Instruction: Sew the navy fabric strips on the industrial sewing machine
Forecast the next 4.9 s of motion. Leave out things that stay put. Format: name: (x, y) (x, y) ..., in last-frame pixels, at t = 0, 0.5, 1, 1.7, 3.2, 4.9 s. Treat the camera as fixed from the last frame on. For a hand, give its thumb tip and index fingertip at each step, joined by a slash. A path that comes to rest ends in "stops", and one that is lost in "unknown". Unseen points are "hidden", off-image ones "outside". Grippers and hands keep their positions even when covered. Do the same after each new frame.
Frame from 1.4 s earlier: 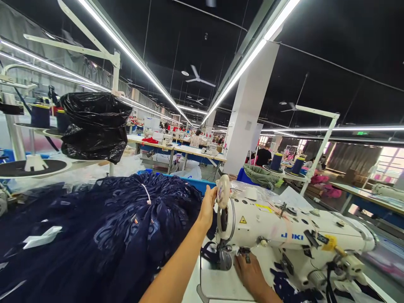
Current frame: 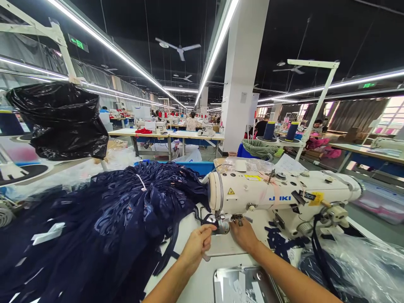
left hand: (215, 226)/(216, 230) (213, 160)/(217, 162) (206, 211)/(210, 215) (211, 243)/(220, 246) (217, 244)/(222, 240) (215, 221)/(218, 223)
right hand: (236, 225)/(228, 221) (235, 223)/(229, 224) (229, 218)/(228, 220) (233, 223)/(228, 220) (220, 237)/(224, 244) (223, 222)/(219, 223)

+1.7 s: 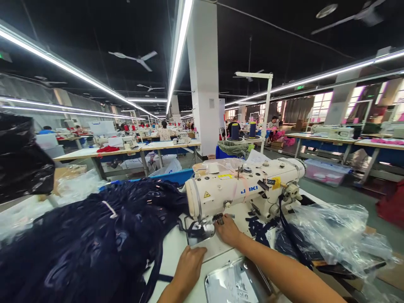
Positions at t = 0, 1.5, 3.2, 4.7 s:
left hand: (199, 254)/(209, 255) (204, 254)/(209, 248) (201, 231)/(203, 232) (209, 239)/(213, 243)
right hand: (218, 227)/(213, 225) (205, 246)/(211, 251) (209, 228)/(206, 231) (224, 229)/(226, 232)

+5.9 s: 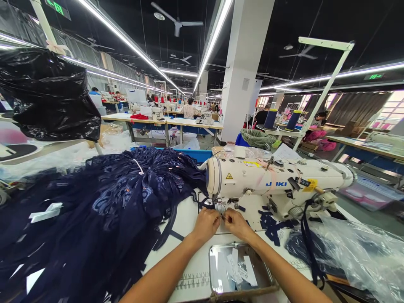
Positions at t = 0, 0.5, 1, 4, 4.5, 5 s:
left hand: (214, 219)/(218, 225) (208, 206)/(211, 209) (205, 208)/(210, 211) (209, 211)/(214, 212) stops
right hand: (228, 223)/(230, 224) (215, 232)/(210, 230) (189, 248)/(190, 241) unknown

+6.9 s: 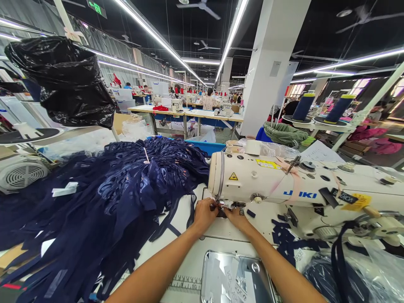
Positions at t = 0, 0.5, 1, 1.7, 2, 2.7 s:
left hand: (213, 209)/(217, 210) (213, 208)/(217, 209) (214, 208)/(217, 209) (214, 213)/(218, 213) (215, 216)/(220, 219) (219, 228)/(217, 235)

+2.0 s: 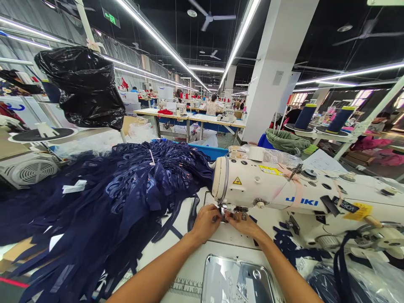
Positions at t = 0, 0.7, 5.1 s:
left hand: (218, 220)/(223, 223) (221, 231)/(219, 238) (235, 225)/(235, 228)
right hand: (227, 215)/(224, 216) (233, 230)/(235, 234) unknown

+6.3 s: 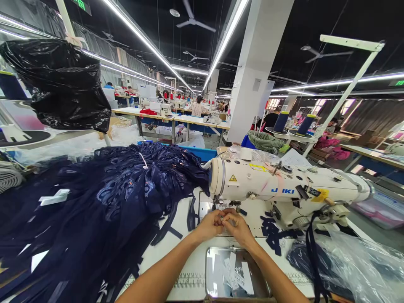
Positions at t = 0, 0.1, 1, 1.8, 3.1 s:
left hand: (224, 229)/(226, 219) (222, 227)/(225, 219) (216, 223)/(220, 228) (216, 223)/(220, 228) (211, 211)/(215, 211)
right hand: (223, 221)/(224, 226) (225, 220)/(225, 225) (236, 217)/(236, 217) (227, 226)/(229, 227) (228, 209)/(225, 213)

